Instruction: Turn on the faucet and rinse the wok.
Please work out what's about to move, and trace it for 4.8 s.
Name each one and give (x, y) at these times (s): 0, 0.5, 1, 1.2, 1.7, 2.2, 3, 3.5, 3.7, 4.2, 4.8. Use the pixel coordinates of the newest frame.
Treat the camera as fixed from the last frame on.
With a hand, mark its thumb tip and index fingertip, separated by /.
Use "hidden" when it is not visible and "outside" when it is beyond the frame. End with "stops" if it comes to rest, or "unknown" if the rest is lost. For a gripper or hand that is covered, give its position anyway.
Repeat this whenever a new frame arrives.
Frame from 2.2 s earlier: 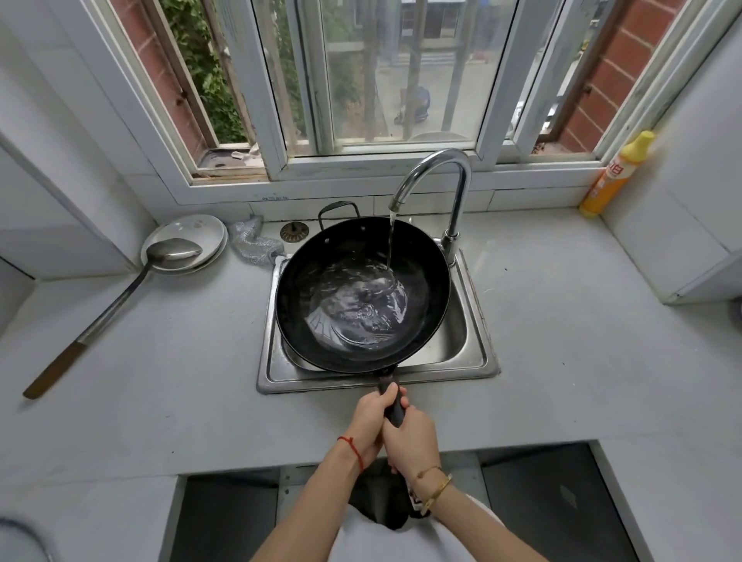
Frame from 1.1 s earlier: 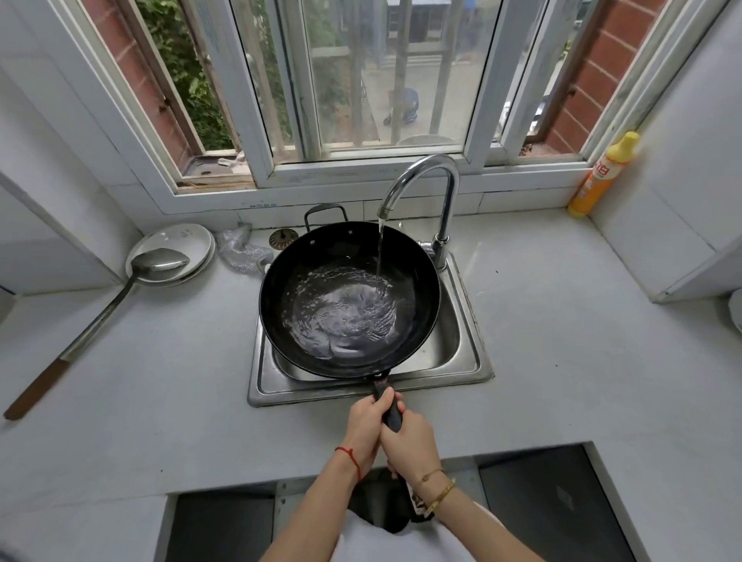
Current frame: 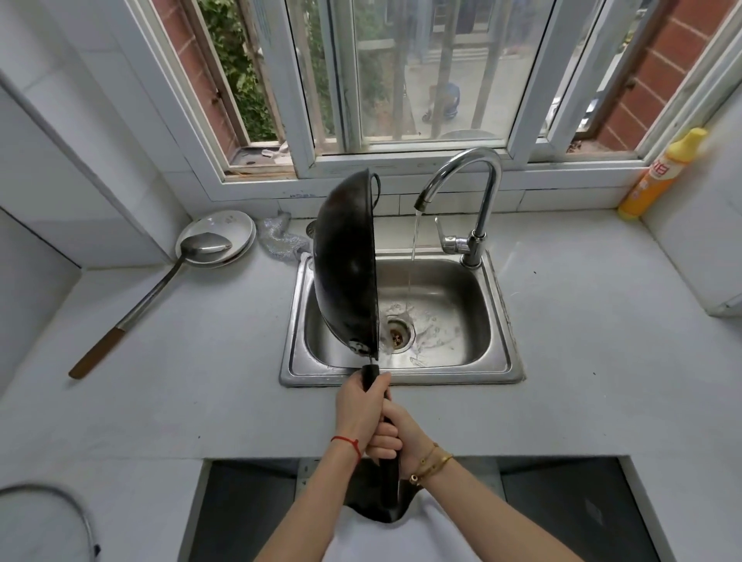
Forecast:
black wok with long handle: (347, 264) (358, 273) (368, 273) (366, 273) (377, 280) (396, 290) (405, 266) (398, 245) (394, 242) (390, 263) (399, 284)
left hand: (387, 374)/(385, 390) (386, 377)/(383, 391) (386, 365)/(393, 382) (388, 368)/(392, 381) (399, 376)/(403, 385) (415, 377)/(419, 394) (419, 355)/(418, 361) (413, 333)/(413, 339) (410, 331)/(410, 336) (409, 352)/(410, 355) (418, 380)/(419, 387)
right hand: (365, 389)/(387, 426) (364, 405)/(387, 431) (363, 407)/(391, 423) (365, 410)/(392, 423) (382, 407)/(386, 425) (394, 408)/(399, 425) (396, 383)/(404, 398) (391, 362)/(399, 372) (388, 360)/(396, 370) (388, 380)/(399, 394) (398, 405)/(409, 424)

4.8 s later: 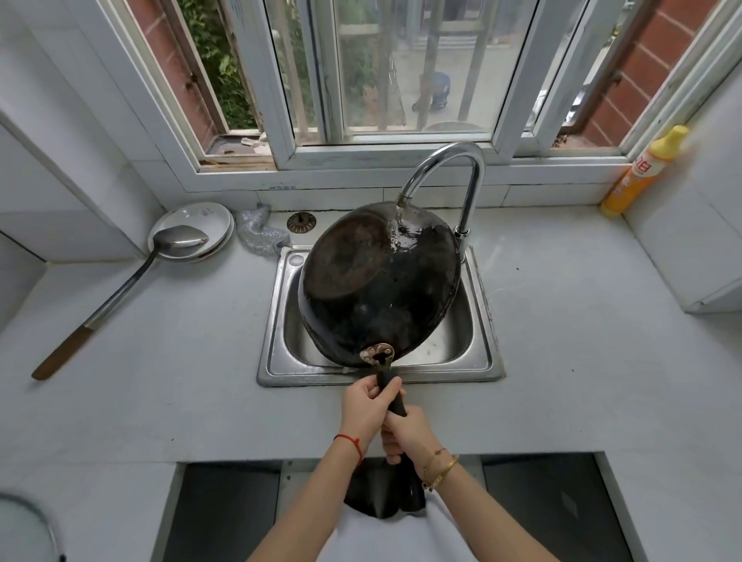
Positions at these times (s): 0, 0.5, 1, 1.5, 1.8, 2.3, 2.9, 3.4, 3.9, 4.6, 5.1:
black wok with long handle: (379, 283) (385, 269) (366, 263) (372, 281) (384, 284) (390, 274) (348, 277) (336, 273) (363, 263) (379, 284) (370, 296)
left hand: (398, 381)/(399, 388) (400, 365)/(401, 370) (386, 355)/(386, 358) (392, 376)/(393, 380) (403, 380)/(404, 388) (404, 368)/(406, 373) (375, 371)/(384, 377) (371, 374)/(386, 374) (392, 366)/(414, 372) (405, 390)/(415, 383) (387, 397)/(401, 395)
right hand: (377, 407)/(388, 427) (378, 394)/(388, 409) (365, 384)/(375, 397) (370, 406)/(380, 422) (380, 411)/(390, 426) (381, 398)/(391, 414) (362, 399)/(368, 414) (369, 408)/(370, 418) (395, 401)/(394, 413) (393, 405)/(395, 413) (375, 415)/(375, 419)

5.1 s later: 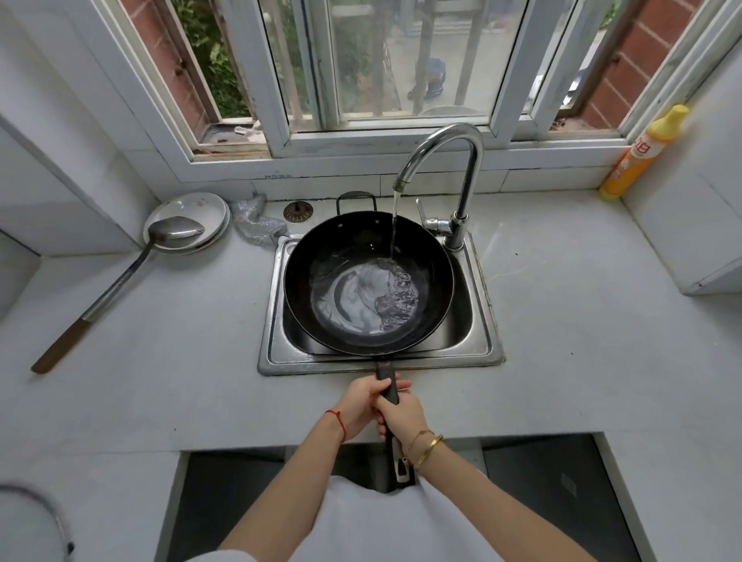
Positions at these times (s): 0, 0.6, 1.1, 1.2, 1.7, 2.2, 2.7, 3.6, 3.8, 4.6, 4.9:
left hand: (387, 383)/(401, 380) (384, 391)/(394, 385) (382, 390)/(392, 385) (382, 391)/(391, 386) (384, 391)/(393, 385) (385, 388)/(393, 385) (385, 388)/(388, 385) (393, 386)/(401, 389) (399, 392)/(408, 389) (395, 380)/(401, 388) (401, 385)/(409, 384)
right hand: (376, 400)/(377, 405) (372, 403)/(375, 412) (441, 244)/(436, 247) (435, 227)/(428, 216) (423, 231)/(415, 200) (429, 235)/(426, 225) (386, 393)/(403, 411) (380, 398)/(377, 411) (384, 406)/(380, 410) (379, 399)/(379, 414) (386, 401)/(386, 411)

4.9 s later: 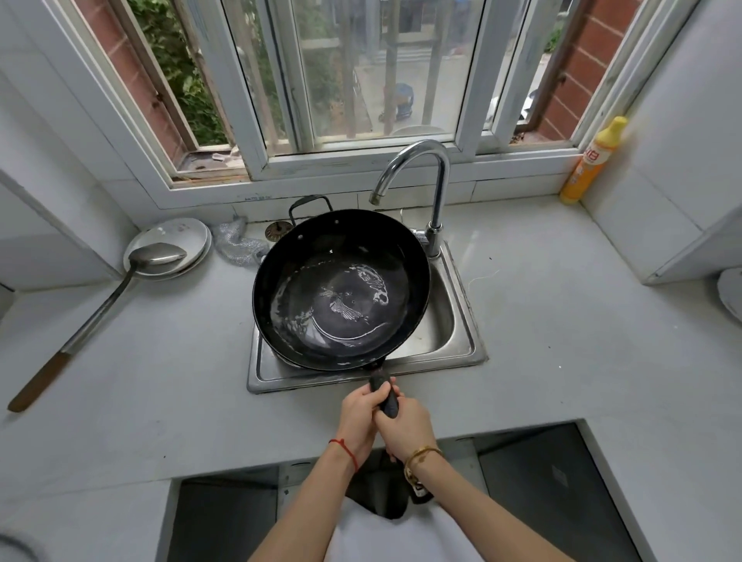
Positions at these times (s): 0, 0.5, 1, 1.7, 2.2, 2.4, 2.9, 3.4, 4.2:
black wok with long handle: (342, 290) (330, 282) (319, 258) (326, 245) (319, 239) (315, 240) (310, 246) (308, 260) (303, 259)
left hand: (391, 388)/(398, 387) (386, 382)/(389, 381) (364, 361)/(365, 376) (351, 363)/(346, 379) (345, 361)/(341, 375) (344, 364)/(341, 379) (342, 371)/(341, 383) (346, 376)/(345, 389) (346, 373)/(348, 387)
right hand: (377, 405)/(378, 415) (362, 412)/(374, 417) (336, 387)/(367, 406) (332, 392)/(355, 423) (324, 394)/(351, 428) (321, 388)/(350, 427) (323, 394)/(353, 431) (325, 401)/(355, 436) (326, 396)/(357, 430)

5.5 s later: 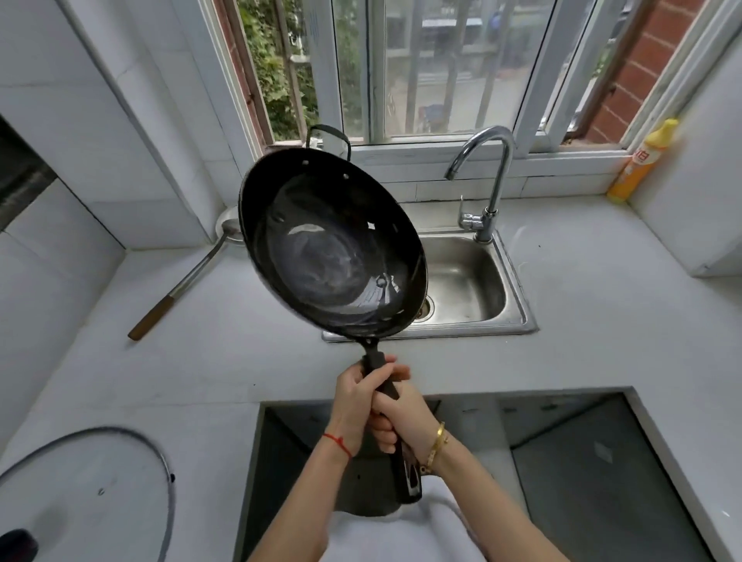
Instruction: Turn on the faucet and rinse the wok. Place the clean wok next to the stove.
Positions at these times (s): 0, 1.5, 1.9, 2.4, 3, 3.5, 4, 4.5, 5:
black wok with long handle: (333, 243) (655, 293) outside outside hidden hidden hidden hidden hidden
left hand: (390, 365)/(396, 362) (620, 467)/(619, 468) (659, 515)/(656, 516) outside unknown
right hand: (366, 394)/(370, 403) (560, 453)/(554, 465) (593, 481)/(585, 495) outside outside unknown

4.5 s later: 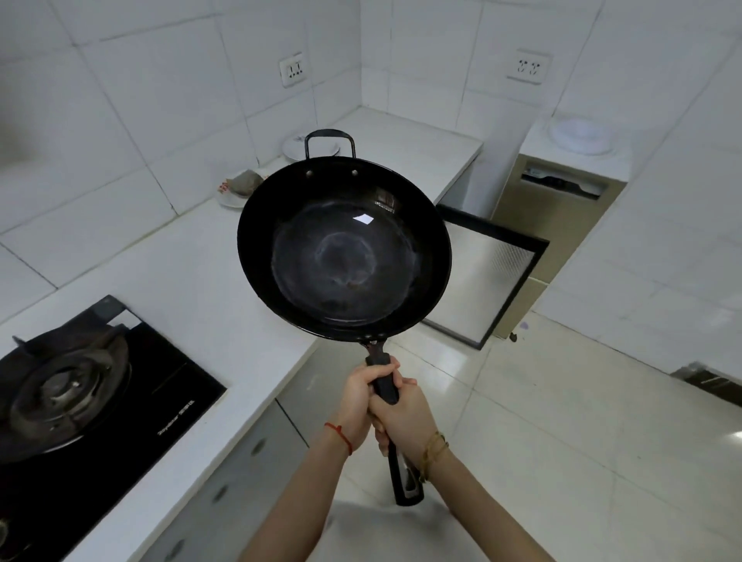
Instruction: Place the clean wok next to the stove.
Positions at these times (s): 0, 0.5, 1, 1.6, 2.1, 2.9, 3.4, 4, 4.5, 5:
black wok with long handle: (344, 249) (317, 200) (263, 226) (190, 215) (181, 216) (184, 220) (190, 223) stops
left hand: (396, 367)/(395, 370) (390, 275)/(395, 274) (350, 281)/(352, 280) (271, 267)/(278, 268) (250, 261)/(256, 263) (257, 267)/(260, 267) (260, 271)/(264, 269) (258, 275)/(265, 271) (254, 281)/(258, 280) (260, 284)/(248, 279)
right hand: (368, 394)/(371, 404) (378, 303)/(393, 312) (350, 309)/(359, 310) (271, 294)/(276, 294) (252, 288)/(256, 290) (258, 290)/(262, 295) (261, 294)/(265, 297) (261, 297)/(266, 306) (256, 289)/(263, 301) (276, 279)/(259, 275)

